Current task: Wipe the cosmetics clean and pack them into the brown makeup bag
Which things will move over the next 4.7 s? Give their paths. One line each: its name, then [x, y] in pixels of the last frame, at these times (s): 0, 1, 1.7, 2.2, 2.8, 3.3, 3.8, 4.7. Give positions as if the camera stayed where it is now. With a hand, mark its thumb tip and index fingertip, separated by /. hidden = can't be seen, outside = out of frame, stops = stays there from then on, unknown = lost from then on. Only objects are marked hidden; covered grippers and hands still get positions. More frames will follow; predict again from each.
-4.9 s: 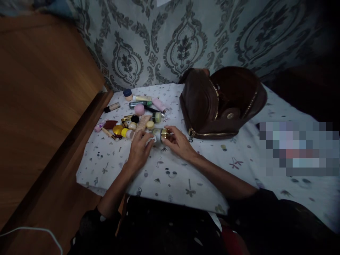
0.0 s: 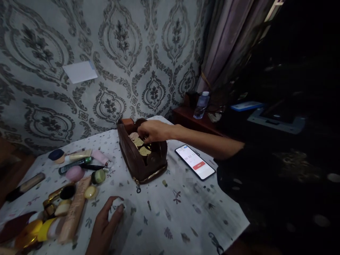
white wipe: [116, 206] [118, 206] [118, 206] [118, 206] [118, 206] [104, 209] hidden hidden
right hand: [144, 141]/[140, 136] [145, 147]/[141, 146] [147, 149]/[144, 152] [151, 150]/[147, 154] [169, 170]/[150, 169] [125, 195]/[126, 202] [92, 205]/[93, 201] [89, 209]/[90, 206]

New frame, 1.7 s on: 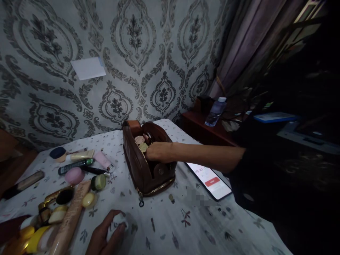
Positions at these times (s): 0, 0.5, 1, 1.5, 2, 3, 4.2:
white wipe: [117, 223] [117, 223] [117, 223] [100, 226] hidden hidden outside
foundation bottle with black cap: [24, 184] [24, 184] [24, 184] [24, 184] [24, 184] [22, 184] [100, 238]
right hand: [152, 157]/[149, 160] [158, 159]/[154, 163] [179, 188]/[156, 183] [126, 213]/[126, 222] [87, 218]/[89, 213] [83, 226]/[85, 221] [102, 228]/[98, 221]

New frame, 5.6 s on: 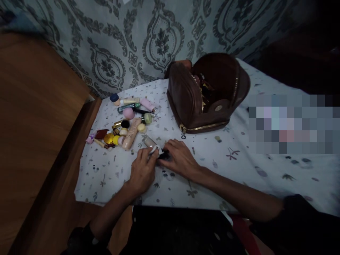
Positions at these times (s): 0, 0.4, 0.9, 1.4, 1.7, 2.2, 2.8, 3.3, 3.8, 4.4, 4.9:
white wipe: [156, 150] [158, 153] [142, 140] [153, 148] [144, 145] [148, 143] [148, 142] [145, 139] [168, 143] [144, 140] [144, 137]
left hand: [151, 160]/[159, 149] [149, 160]/[160, 152] [141, 144]/[144, 136] [153, 156]/[158, 145] [142, 150]/[145, 141] [146, 148]/[150, 138] [145, 148]/[150, 137] [144, 143]/[147, 135] [162, 155]/[171, 142] [143, 143]/[146, 136] [146, 145]/[148, 135]
right hand: [159, 158]/[163, 153] [159, 159]/[163, 153] [161, 155]/[163, 151] [160, 147]/[172, 156] [161, 146]/[169, 155] [160, 153]/[157, 142] [164, 149]/[161, 138] [162, 150]/[160, 138] [166, 151]/[159, 139] [162, 148]/[162, 139] [162, 150]/[163, 139]

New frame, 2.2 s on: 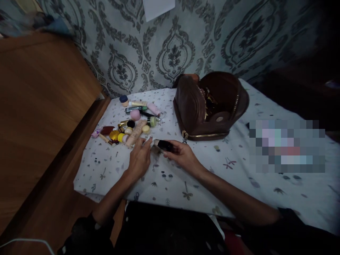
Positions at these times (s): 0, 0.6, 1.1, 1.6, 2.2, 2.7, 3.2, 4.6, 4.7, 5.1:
white wipe: [151, 142] [152, 142] [149, 139] [171, 145] [147, 140] [149, 136] [161, 141] [155, 150] [157, 151] [178, 145]
foundation bottle with black cap: [164, 145] [164, 145] [162, 143] [161, 144] [162, 143] [163, 143] [163, 143] [170, 139] [173, 140] [173, 142]
left hand: [149, 147]/[154, 138] [148, 146]/[154, 138] [147, 143]/[151, 136] [163, 154]/[173, 143] [146, 142]/[150, 136] [149, 144]/[152, 135] [158, 151]/[165, 140] [157, 145]/[155, 140] [158, 146]/[155, 140] [165, 154]/[177, 145]
right hand: [162, 152]/[160, 142] [166, 150]/[164, 140] [164, 151]/[164, 139] [168, 152]/[162, 140] [165, 148]/[165, 141] [165, 150]/[166, 141] [165, 147]/[170, 145] [169, 141]/[178, 140] [168, 142]/[176, 140] [170, 148]/[172, 145]

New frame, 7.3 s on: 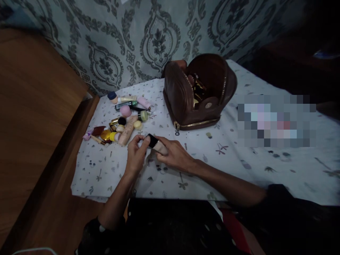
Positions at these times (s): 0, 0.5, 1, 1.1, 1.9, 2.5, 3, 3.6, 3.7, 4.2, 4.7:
white wipe: [141, 143] [146, 146] [154, 147] [151, 142] [164, 135] [161, 126] [167, 131] [168, 132] [168, 133] [168, 133] hidden
foundation bottle with black cap: [157, 145] [158, 139] [161, 134] [162, 133] [176, 123] [215, 60] [211, 81] hidden hidden hidden hidden
left hand: [148, 136]/[147, 141] [148, 134]/[150, 136] [153, 139]/[155, 132] [155, 138]/[155, 130] [169, 136]/[168, 132] [162, 133]/[164, 129] [164, 137]/[169, 134] [164, 139]/[169, 135] [164, 138]/[170, 134] [165, 139]/[171, 135] [162, 135]/[165, 130]
right hand: [158, 153]/[151, 137] [156, 148]/[155, 136] [159, 136]/[159, 133] [160, 135]/[159, 131] [173, 125]/[174, 114] [211, 60]/[220, 51] [208, 87]/[214, 76] [214, 81]/[209, 84] [213, 82]/[209, 86] [213, 83]/[205, 89] [194, 73]/[194, 74]

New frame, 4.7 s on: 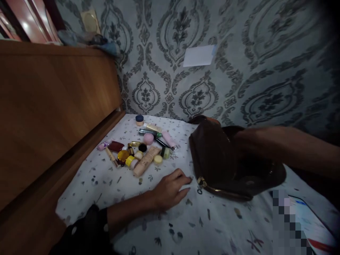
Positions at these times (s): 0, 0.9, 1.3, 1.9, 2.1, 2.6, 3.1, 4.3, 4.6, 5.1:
white wipe: hidden hidden hidden [155, 189] [148, 186] [166, 190] [161, 196] [167, 199] [164, 201] [148, 198]
dark red bottle with white cap: [116, 147] [117, 147] [125, 143] [168, 194] [168, 197] [175, 196] [172, 194] [176, 201] [171, 196] [167, 195]
left hand: [188, 189]/[192, 184] [112, 154]/[120, 143] [125, 151]/[126, 138] [153, 203]/[160, 185] [146, 193]/[153, 187] [169, 190]/[170, 188] [159, 196]/[167, 185] [162, 193]/[172, 190] [155, 205]/[168, 209] [141, 200]/[154, 204]
right hand: [236, 142]/[236, 143] [149, 181]/[152, 185] [158, 186]/[157, 185] [175, 189]/[171, 184] [177, 189]/[172, 185] [178, 190]/[172, 185] [177, 189]/[173, 185] [179, 193]/[172, 189] [179, 190]/[172, 187] [176, 191]/[171, 185]

